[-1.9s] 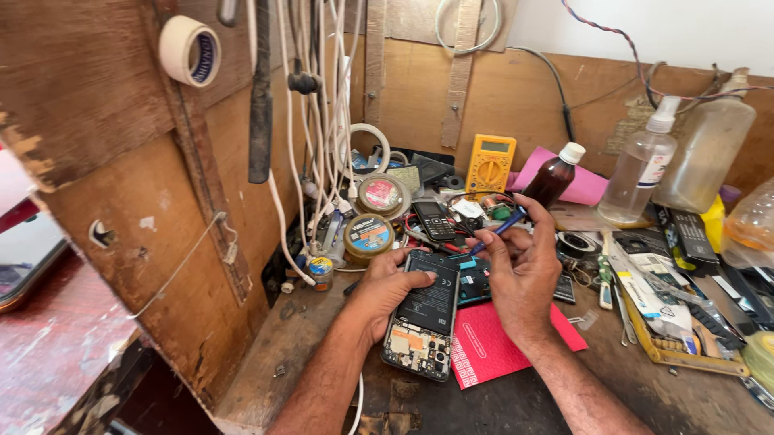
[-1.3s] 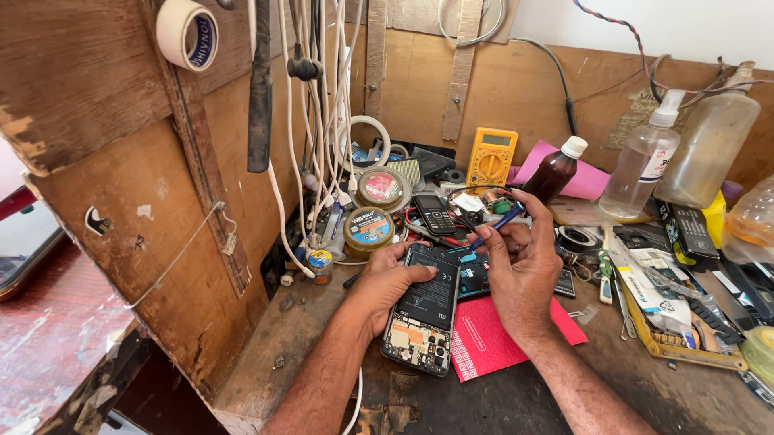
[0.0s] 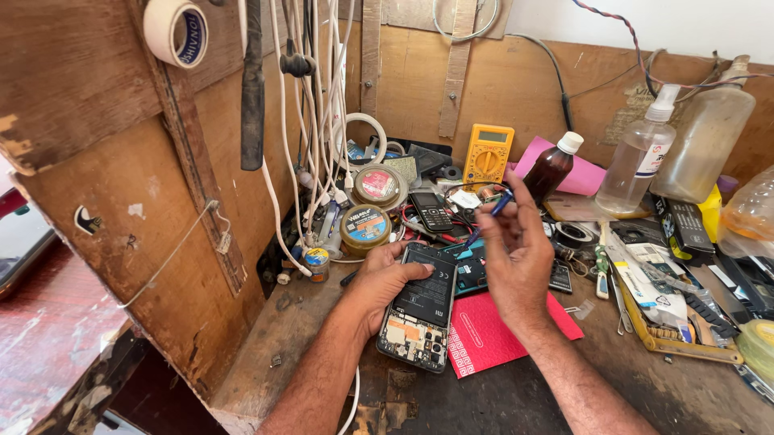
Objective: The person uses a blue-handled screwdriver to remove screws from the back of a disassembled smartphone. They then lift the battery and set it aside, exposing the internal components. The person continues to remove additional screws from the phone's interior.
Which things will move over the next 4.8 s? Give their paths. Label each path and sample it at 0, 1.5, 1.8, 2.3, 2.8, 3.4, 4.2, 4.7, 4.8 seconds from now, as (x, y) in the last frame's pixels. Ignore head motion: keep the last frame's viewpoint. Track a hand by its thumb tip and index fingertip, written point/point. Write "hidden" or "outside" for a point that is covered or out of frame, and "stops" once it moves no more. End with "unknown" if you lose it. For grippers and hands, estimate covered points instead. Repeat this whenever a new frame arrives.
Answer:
blue-handled screwdriver: (487, 220) (473, 253) (479, 252) (490, 253) (510, 227) (503, 223) (480, 228) stops
right hand: (482, 220)/(509, 176) (461, 259)/(472, 254) (472, 257)/(478, 252) (477, 260)/(484, 253) (501, 238)/(497, 216) (502, 218)/(511, 204) (475, 226)/(496, 191) stops

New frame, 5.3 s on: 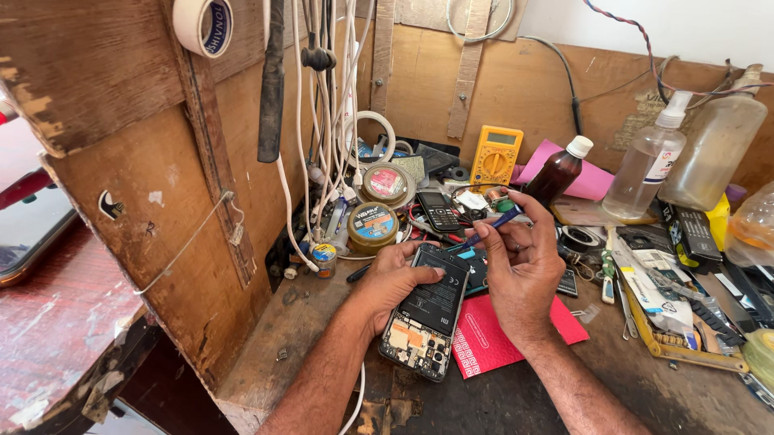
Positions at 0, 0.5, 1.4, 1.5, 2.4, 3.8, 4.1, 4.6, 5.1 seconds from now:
blue-handled screwdriver: (489, 230) (487, 230) (483, 224) (487, 220) (487, 224) (461, 243) (452, 245) (481, 245) (508, 250)
right hand: (485, 227)/(510, 194) (481, 227)/(504, 192) (477, 229)/(504, 183) (468, 231)/(498, 187) (483, 225)/(511, 181) (458, 259)/(464, 256) (458, 258)/(470, 258) (481, 256)/(495, 252) (495, 250)/(504, 244)

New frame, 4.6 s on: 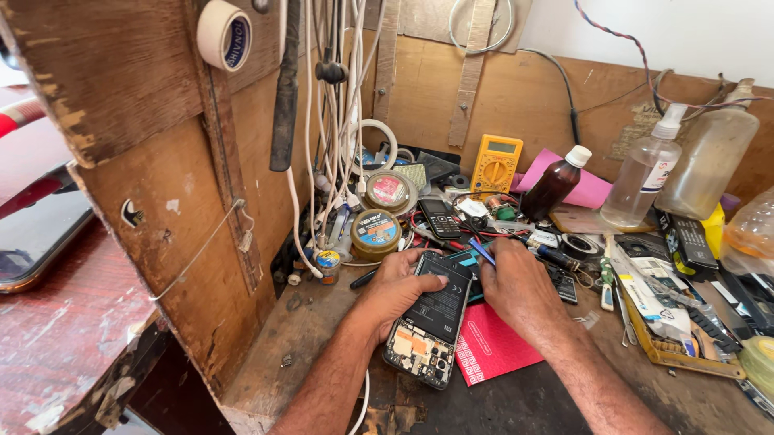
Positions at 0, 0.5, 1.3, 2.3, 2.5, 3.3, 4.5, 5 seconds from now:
blue-handled screwdriver: (484, 253) (511, 257) (527, 235) (497, 276) (497, 279) (505, 284) (511, 281) (509, 296)
right hand: (484, 263)/(498, 259) (499, 257)/(507, 252) (543, 245)/(543, 244) (480, 275)/(474, 264) (484, 282)/(479, 268) (493, 290)/(482, 276) (491, 275)/(487, 260) (486, 289)/(482, 275)

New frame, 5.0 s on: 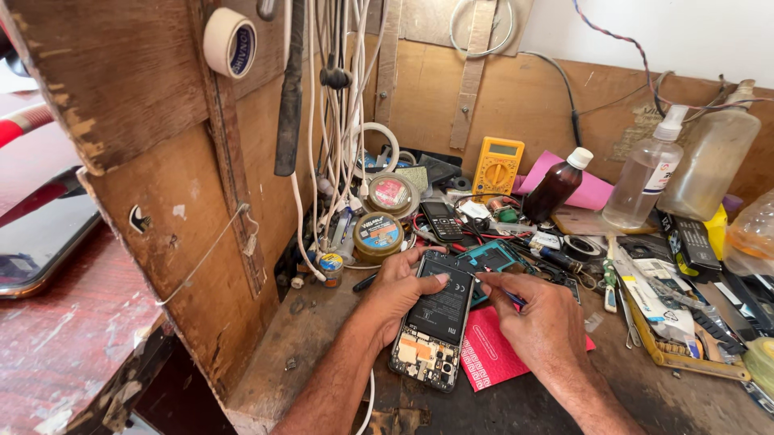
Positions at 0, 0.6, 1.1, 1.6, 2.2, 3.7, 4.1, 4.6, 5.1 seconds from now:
blue-handled screwdriver: (512, 297) (560, 272) (625, 327) (631, 333) (627, 349) stops
metal pry blade with white and yellow handle: (634, 282) (634, 282) (634, 282) (634, 282) (634, 275) (522, 273) (505, 278) (495, 275) (508, 281)
left hand: (444, 280)/(446, 253) (446, 280)/(449, 255) (445, 275)/(447, 255) (437, 264)/(439, 248) (446, 275)/(447, 259) (445, 280)/(447, 260) stops
right hand: (489, 291)/(484, 276) (546, 269)/(552, 263) (602, 327)/(610, 322) (625, 310)/(637, 310) (626, 310)/(635, 307) (499, 276)/(493, 261) (480, 282)/(476, 270) (474, 282)/(468, 269) (483, 284)/(479, 269)

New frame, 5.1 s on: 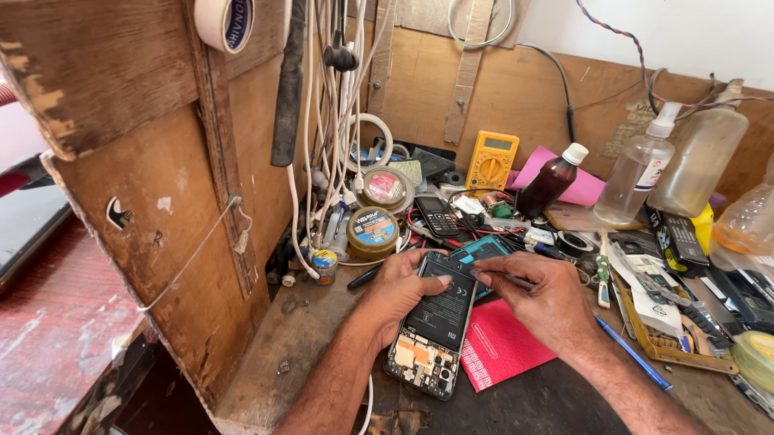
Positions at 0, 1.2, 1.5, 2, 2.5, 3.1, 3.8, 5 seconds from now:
metal pry blade with white and yellow handle: (514, 280) (507, 278) (508, 279) (498, 287) (502, 272) (507, 271) (525, 263) (554, 306)
small black phone speaker cover: (451, 263) (449, 264) (449, 265) (449, 266) (452, 264) (455, 267) (465, 256) (457, 266)
right hand: (487, 283)/(482, 268) (480, 283)/(475, 272) (480, 284)/(474, 271) (483, 296)/(475, 277) (489, 298)/(479, 270) (468, 289)/(481, 258) (491, 251)/(495, 259) (526, 295)/(533, 265)

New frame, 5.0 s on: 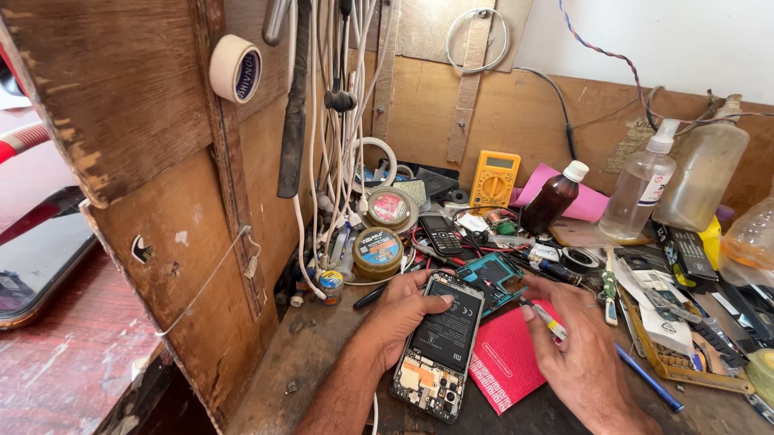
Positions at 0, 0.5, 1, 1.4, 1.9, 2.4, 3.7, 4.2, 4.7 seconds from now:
opened smartphone with black battery: (440, 344) (438, 345) (436, 347) (435, 348) (436, 346) (438, 344) (520, 275) (526, 275) (519, 262)
metal pry blade with white and yellow handle: (551, 324) (574, 350) (574, 350) (574, 350) (574, 350) (574, 350) hidden hidden hidden
small black phone speaker cover: (460, 284) (458, 284) (461, 296) (462, 304) (458, 299) (497, 286) hidden hidden hidden
left hand: (449, 303)/(458, 282) (449, 303)/(457, 283) (448, 303)/(457, 285) (447, 305)/(454, 284) (446, 303)/(456, 283) (445, 297)/(450, 280) (448, 231)/(465, 243) (471, 268)/(482, 257) (466, 266)/(474, 250)
right hand: (528, 312)/(533, 282) (482, 312)/(485, 273) (463, 320)/(465, 276) (457, 319)/(454, 272) (457, 316)/(459, 272) (497, 297)/(506, 264) (572, 271)/(567, 284) (592, 264)/(575, 275) (530, 279)/(523, 275)

